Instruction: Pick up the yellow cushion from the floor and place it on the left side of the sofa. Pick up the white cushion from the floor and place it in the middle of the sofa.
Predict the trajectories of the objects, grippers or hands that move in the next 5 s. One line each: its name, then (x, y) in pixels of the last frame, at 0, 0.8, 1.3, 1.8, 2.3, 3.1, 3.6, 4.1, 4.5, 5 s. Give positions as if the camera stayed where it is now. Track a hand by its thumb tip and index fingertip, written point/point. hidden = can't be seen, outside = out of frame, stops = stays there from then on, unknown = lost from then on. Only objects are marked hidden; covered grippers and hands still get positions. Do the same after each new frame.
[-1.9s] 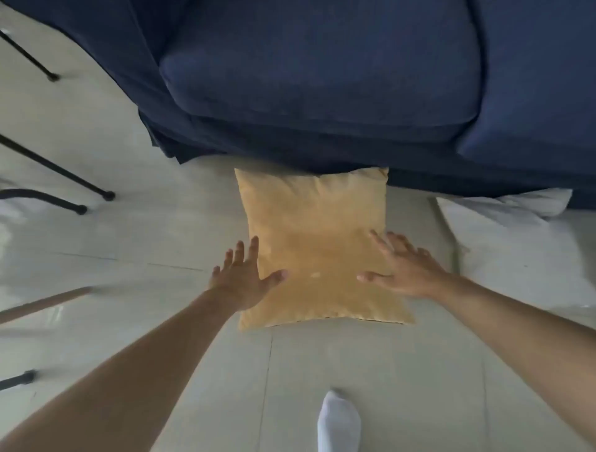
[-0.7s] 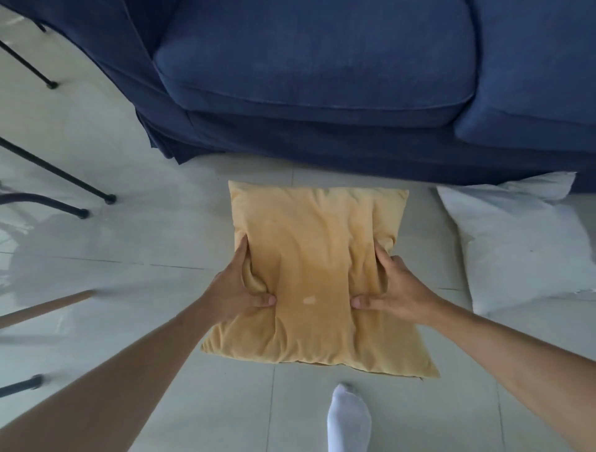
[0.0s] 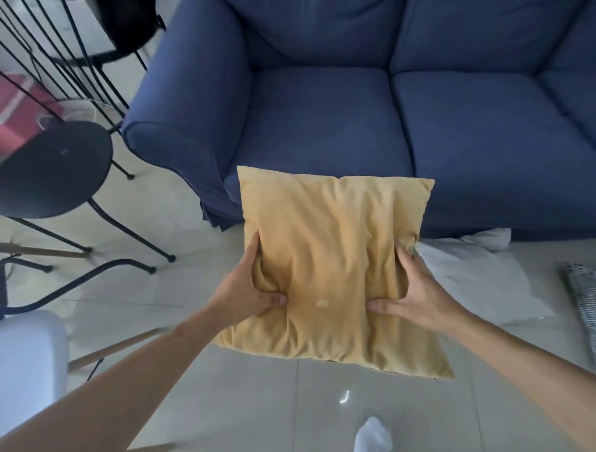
yellow cushion: (330, 267) (340, 104) (319, 49) (318, 20) (321, 27) (307, 37) stops
left hand: (288, 299)/(254, 228) (306, 129)/(266, 57) (286, 70)/(260, 12) (286, 44)/outside (287, 62)/(265, 11) (400, 64)/(365, 25) (553, 183)/(497, 155) (491, 277)/(448, 251) (471, 296)/(439, 261) (468, 302)/(446, 261)
right hand: (364, 306)/(392, 230) (380, 115)/(408, 33) (349, 64)/outside (342, 43)/outside (339, 53)/(363, 1) (466, 59)/(493, 30) outside (541, 275)/(538, 249) (507, 287)/(512, 255) (503, 299)/(505, 265)

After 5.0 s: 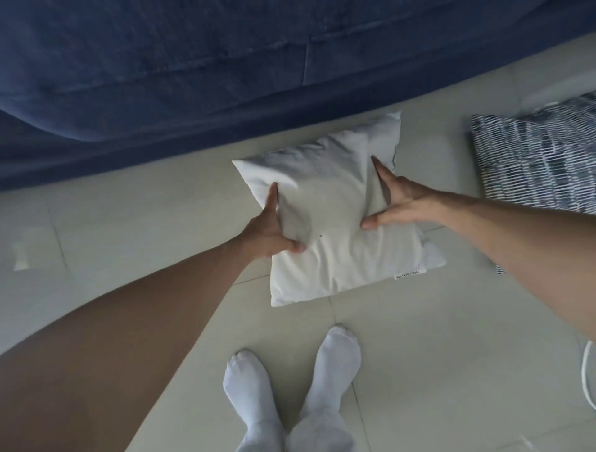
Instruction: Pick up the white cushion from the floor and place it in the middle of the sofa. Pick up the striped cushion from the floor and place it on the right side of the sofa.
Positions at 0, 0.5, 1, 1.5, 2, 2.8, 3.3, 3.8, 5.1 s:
white cushion: (332, 212) (334, 241) (372, 283) outside outside outside outside outside outside
left hand: (304, 251)/(271, 182) (289, 282)/(259, 181) outside/(122, 97) unknown
right hand: (359, 229)/(372, 156) (371, 275)/(394, 167) outside unknown

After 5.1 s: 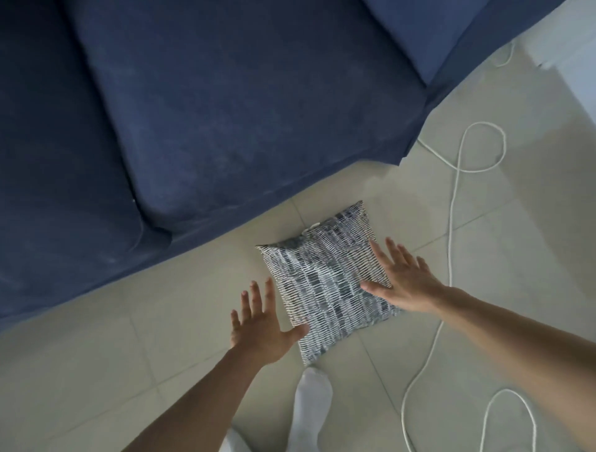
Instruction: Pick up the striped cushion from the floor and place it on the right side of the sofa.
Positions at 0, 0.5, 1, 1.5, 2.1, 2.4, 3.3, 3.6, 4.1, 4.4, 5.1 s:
black and white striped cushion: (328, 280) (328, 280) (333, 286) (331, 296) (323, 227) (263, 7) outside outside outside outside outside
left hand: (310, 324)/(267, 277) (324, 315)/(289, 273) (308, 316)/(290, 267) (294, 319)/(272, 249) (236, 266)/(192, 134) (140, 49)/outside outside outside outside outside outside
right hand: (360, 284)/(372, 239) (355, 293)/(364, 248) (354, 299)/(362, 249) (359, 318)/(377, 243) (383, 264)/(464, 95) (347, 19)/outside outside outside outside outside outside

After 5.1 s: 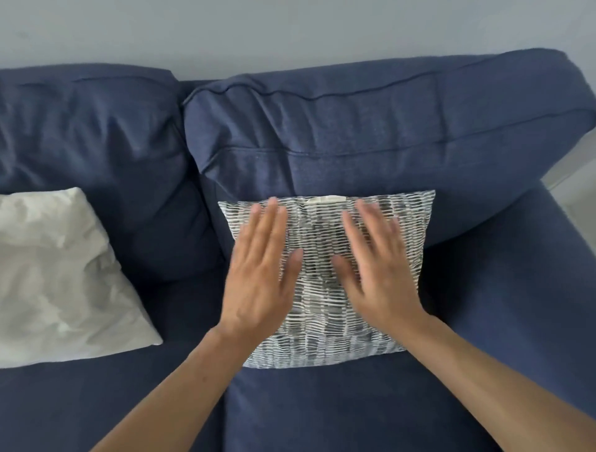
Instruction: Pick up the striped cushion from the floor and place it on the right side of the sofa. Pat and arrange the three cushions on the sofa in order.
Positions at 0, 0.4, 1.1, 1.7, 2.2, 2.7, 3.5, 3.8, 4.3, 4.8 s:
left hand: (298, 249)/(279, 206) (286, 248)/(272, 210) (258, 208)/(263, 208) (360, 246)/(350, 209) (283, 243)/(257, 206) (162, 284)/(142, 236) outside outside outside outside
right hand: (338, 254)/(351, 211) (351, 240)/(364, 203) (420, 196)/(410, 200) (345, 253)/(342, 213) (376, 234)/(386, 203) (296, 265)/(331, 225) outside/(49, 258) outside outside outside

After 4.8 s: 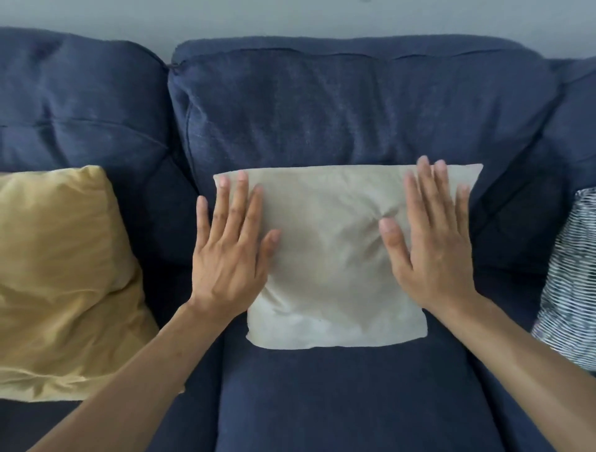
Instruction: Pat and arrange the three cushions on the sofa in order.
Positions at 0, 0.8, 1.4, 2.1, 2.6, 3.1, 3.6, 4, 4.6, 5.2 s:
left hand: (271, 228)/(250, 186) (322, 284)/(304, 233) (312, 313)/(280, 257) (345, 232)/(332, 187) (254, 214)/(235, 170) (134, 274)/(106, 221) outside outside outside outside
right hand: (389, 216)/(419, 169) (340, 277)/(359, 229) (344, 326)/(377, 258) (351, 229)/(359, 186) (439, 172)/(446, 143) (272, 224)/(283, 177) outside/(23, 273) outside outside outside/(16, 172)

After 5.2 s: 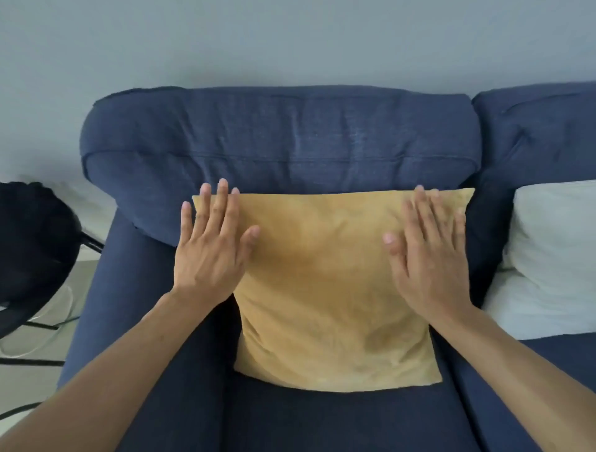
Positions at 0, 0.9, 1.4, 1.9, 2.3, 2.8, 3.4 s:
yellow cushion: (333, 287) (332, 288) (326, 288) (316, 284) stops
left hand: (253, 223)/(231, 190) (246, 225)/(244, 201) (220, 206)/(235, 194) (287, 212)/(289, 183) (263, 228)/(252, 190) (313, 259)/(305, 220) (329, 228)/(325, 197)
right hand: (392, 229)/(414, 195) (397, 217)/(393, 198) (397, 211)/(384, 202) (329, 236)/(327, 201) (358, 229)/(378, 194) (322, 271)/(337, 230) (320, 235)/(320, 199)

